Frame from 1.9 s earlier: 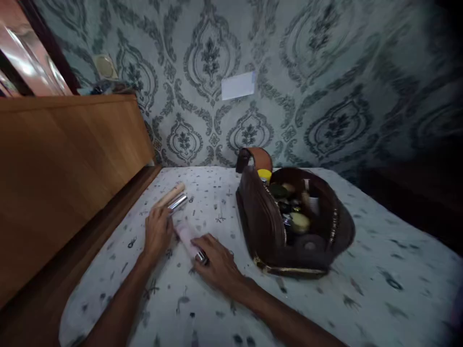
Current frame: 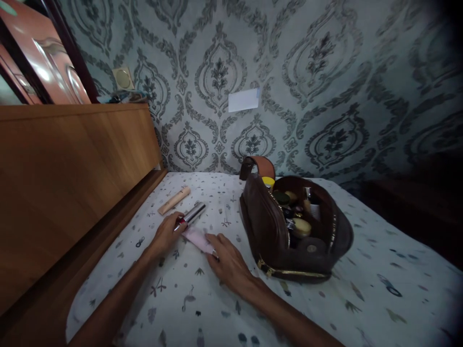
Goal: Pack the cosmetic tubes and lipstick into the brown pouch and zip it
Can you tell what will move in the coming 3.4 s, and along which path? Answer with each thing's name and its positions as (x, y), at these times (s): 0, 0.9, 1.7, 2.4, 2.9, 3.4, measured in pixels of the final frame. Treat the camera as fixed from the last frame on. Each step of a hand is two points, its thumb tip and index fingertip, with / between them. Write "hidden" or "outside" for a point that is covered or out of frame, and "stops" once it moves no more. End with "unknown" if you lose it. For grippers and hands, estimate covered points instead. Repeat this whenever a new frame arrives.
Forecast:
pink cosmetic tube with silver cap: (200, 242) (217, 241) (217, 235) (213, 241) stops
long beige cosmetic tube: (174, 200) (178, 212) (176, 217) stops
left hand: (183, 221)/(184, 217) (169, 212)/(171, 211) (193, 215)/(196, 215) (198, 223)/(197, 222) (196, 225)/(195, 222) (196, 224)/(194, 220)
right hand: (210, 253)/(203, 238) (226, 244)/(222, 240) (234, 237)/(227, 232) (225, 250)/(220, 235) unknown

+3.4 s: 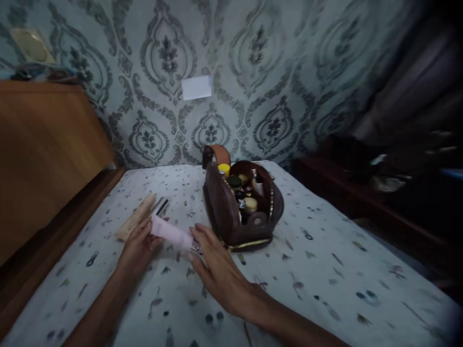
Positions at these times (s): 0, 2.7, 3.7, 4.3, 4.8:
pink cosmetic tube with silver cap: (174, 235) (215, 238) (212, 240) (310, 171) (283, 173)
right hand: (192, 253)/(186, 230) (228, 228)/(223, 233) (240, 227)/(232, 243) (369, 135)/(349, 163) (299, 146)/(297, 161)

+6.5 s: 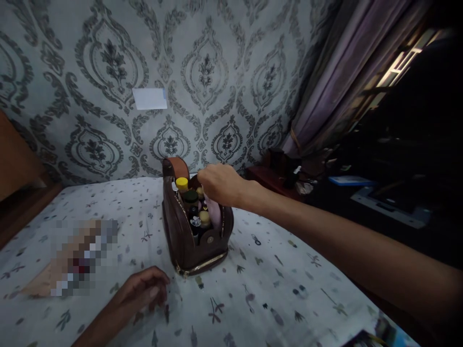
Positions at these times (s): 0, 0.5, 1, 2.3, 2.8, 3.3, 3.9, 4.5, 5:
long beige cosmetic tube: (64, 260) (64, 260) (64, 260) (64, 260) (64, 260) (64, 260) (78, 237) (70, 254) (79, 250)
left hand: (158, 285)/(167, 287) (158, 287)/(168, 287) (160, 287)/(168, 288) (160, 290)/(169, 290) (160, 290)/(169, 289) (123, 252)/(131, 254) (75, 250)/(78, 248) (69, 253)/(63, 255) unknown
right hand: (205, 182)/(200, 183) (201, 183)/(202, 184) (205, 185)/(204, 184) (204, 185)/(203, 184) (206, 181)/(206, 185) (192, 188)/(194, 197) (122, 280)/(119, 294) (132, 287)/(123, 290) (130, 285)/(125, 285)

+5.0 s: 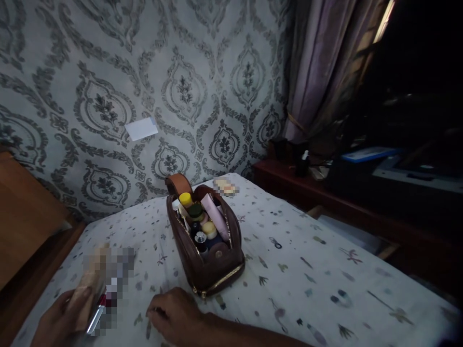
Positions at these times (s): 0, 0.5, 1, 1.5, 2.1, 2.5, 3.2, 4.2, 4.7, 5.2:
long beige cosmetic tube: (100, 286) (107, 281) (147, 274) (146, 278) (143, 279) (141, 273) (137, 266) (146, 280) (145, 277) (147, 267)
right hand: (149, 317)/(146, 317) (146, 323)/(140, 316) (153, 292)/(149, 270) (151, 287)/(149, 268) (141, 316)/(149, 283) (144, 295)/(144, 272) (143, 297)/(141, 264) (171, 280)/(154, 279) (169, 279)/(153, 278) (167, 276)/(155, 268)

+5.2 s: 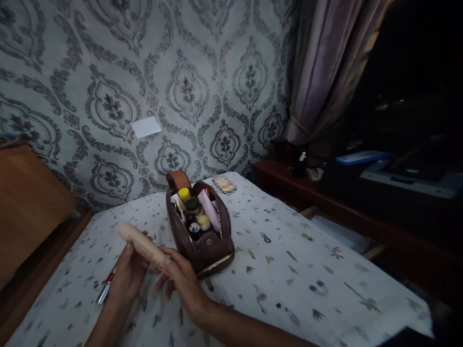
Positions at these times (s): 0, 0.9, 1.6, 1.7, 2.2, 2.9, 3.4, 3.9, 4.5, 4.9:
long beige cosmetic tube: (146, 248) (148, 240) (153, 234) (152, 232) (158, 226) (161, 220) (163, 217) (200, 196) (203, 206) (194, 215)
left hand: (135, 241)/(145, 235) (136, 224)/(149, 221) (133, 211)/(155, 211) (134, 208)/(154, 209) (191, 198)/(190, 193) (197, 210)/(194, 203) (189, 198)/(188, 201) (185, 198)/(185, 206) (178, 192)/(181, 182) (169, 188)/(172, 180)
right hand: (162, 255)/(153, 250) (158, 267)/(157, 244) (170, 256)/(161, 240) (172, 255)/(163, 238) (180, 258)/(170, 233) (183, 259)/(173, 230) (187, 250)/(177, 225) (214, 203)/(209, 198) (222, 207)/(203, 211) (212, 221)/(192, 226)

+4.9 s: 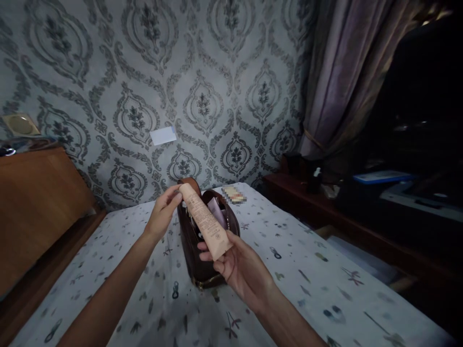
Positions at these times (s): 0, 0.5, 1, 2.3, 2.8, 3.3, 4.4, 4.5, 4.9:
long beige cosmetic tube: (205, 221) (206, 220) (219, 206) (204, 216) (200, 218) (198, 215) (197, 219) stops
left hand: (183, 193)/(186, 186) (183, 190)/(185, 187) (188, 185)/(193, 183) (157, 247)/(160, 248) (159, 250)/(162, 251) (164, 251)/(167, 255) (161, 250)/(165, 255) (160, 250)/(164, 254) (140, 241)/(144, 242)
right hand: (222, 228)/(203, 232) (217, 236)/(216, 225) (235, 218)/(242, 207) (206, 226)/(213, 217) (202, 229)/(205, 220) (199, 231)/(201, 220) (205, 229)/(200, 224) (205, 229)/(200, 224) (207, 227)/(202, 219)

